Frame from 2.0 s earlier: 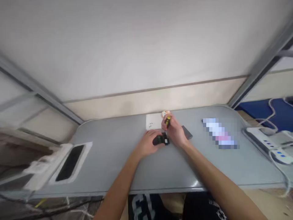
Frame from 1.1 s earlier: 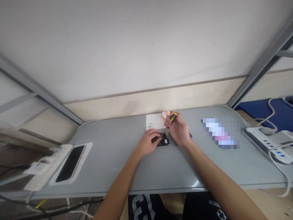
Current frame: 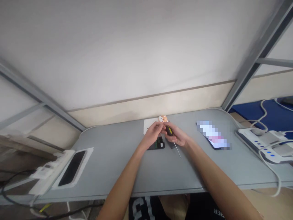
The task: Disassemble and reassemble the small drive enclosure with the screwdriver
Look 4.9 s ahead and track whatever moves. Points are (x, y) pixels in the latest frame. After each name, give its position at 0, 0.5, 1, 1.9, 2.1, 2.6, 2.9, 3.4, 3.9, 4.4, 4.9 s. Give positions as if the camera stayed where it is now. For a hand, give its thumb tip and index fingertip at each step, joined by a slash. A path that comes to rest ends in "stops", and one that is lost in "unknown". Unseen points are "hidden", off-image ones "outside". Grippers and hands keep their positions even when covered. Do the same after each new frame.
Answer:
black and yellow screwdriver: (171, 134) (171, 137) (166, 136) (157, 128) (154, 127) (152, 127) (150, 127) (151, 125) stops
left hand: (163, 124)/(164, 129) (162, 125)/(164, 133) (159, 126)/(160, 133) (149, 141)/(150, 141) stops
right hand: (163, 123)/(165, 129) (162, 126)/(165, 134) (161, 123)/(163, 134) (161, 119)/(159, 126) (158, 116)/(156, 123) (154, 117)/(153, 125) (149, 118)/(151, 121) (152, 115)/(152, 119) (153, 115)/(153, 119) (156, 113)/(154, 117) (155, 113)/(152, 117)

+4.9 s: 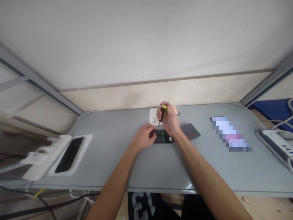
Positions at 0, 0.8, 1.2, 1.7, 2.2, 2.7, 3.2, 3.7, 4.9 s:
right hand: (170, 102)/(164, 107) (166, 103)/(165, 108) (165, 105)/(164, 108) (165, 107)/(165, 110) (167, 106)/(166, 112) (166, 108)/(164, 112) (166, 109)/(164, 112) (166, 107)/(165, 110) (170, 104)/(169, 109)

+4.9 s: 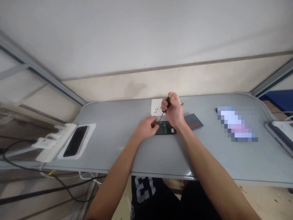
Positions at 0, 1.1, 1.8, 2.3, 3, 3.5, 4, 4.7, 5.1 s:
right hand: (172, 92)/(170, 98) (166, 95)/(168, 99) (172, 90)/(165, 95) (171, 90)/(165, 96) (166, 96)/(168, 99) (168, 95)/(169, 99) (166, 95)/(164, 99) (169, 94)/(164, 98) (169, 94)/(162, 97)

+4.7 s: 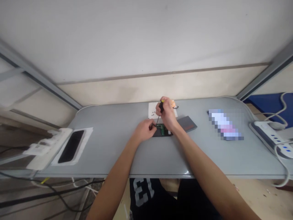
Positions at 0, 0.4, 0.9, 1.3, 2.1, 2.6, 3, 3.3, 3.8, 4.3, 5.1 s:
black and yellow screwdriver: (161, 108) (160, 108) (161, 108) (160, 108) (160, 108) (161, 108) (165, 104) (186, 97) (199, 97) (192, 121) (188, 122)
green circuit board: (164, 130) (164, 130) (164, 130) (164, 130) (164, 130) (164, 130) (164, 130) (164, 130) (164, 130) (162, 128) (172, 145)
dark gray enclosure cover: (187, 124) (187, 124) (187, 124) (187, 124) (187, 124) (187, 124) (187, 124) (187, 124) (187, 124) (183, 126) (177, 124)
left hand: (153, 128)/(155, 128) (153, 128)/(155, 128) (153, 128)/(155, 127) (153, 128)/(155, 127) (153, 128)/(155, 127) (153, 128)/(155, 127) (155, 125)/(156, 126) (158, 117)/(159, 118) (168, 122)/(167, 114) (165, 135)/(167, 121) (177, 154)/(179, 140)
right hand: (166, 98)/(161, 102) (165, 99)/(159, 101) (165, 99)/(160, 102) (164, 99)/(159, 103) (164, 100)/(158, 103) (165, 99)/(158, 103) (173, 95)/(166, 99) (197, 89)/(188, 93) (213, 88)/(199, 91) (187, 123)/(186, 121) (182, 122)/(182, 121)

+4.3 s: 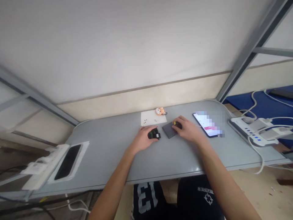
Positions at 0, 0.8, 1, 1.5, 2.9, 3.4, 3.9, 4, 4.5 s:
green circuit board: (154, 134) (164, 149) (162, 147) stops
dark gray enclosure cover: (170, 130) (166, 130) (162, 131) stops
left hand: (157, 140)/(158, 127) (168, 157)/(168, 143) (149, 134)/(152, 129) (143, 132)/(145, 132) (142, 131)/(139, 138) (141, 131)/(141, 132) stops

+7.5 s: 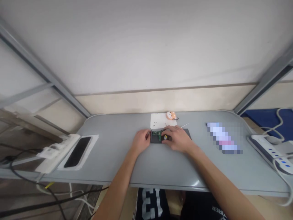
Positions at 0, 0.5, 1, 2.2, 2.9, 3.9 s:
black and yellow screwdriver: (170, 137) (174, 128) (180, 121) (182, 122) (179, 122) (175, 125)
left hand: (149, 135)/(152, 134) (150, 132)/(151, 130) (165, 142)/(165, 128) (165, 137)/(164, 131) (161, 133)/(163, 133) (166, 144)/(168, 132)
right hand: (164, 141)/(163, 137) (170, 129)/(168, 127) (181, 116)/(180, 120) (188, 114)/(183, 121) (183, 115)/(180, 118) (174, 121)/(175, 122)

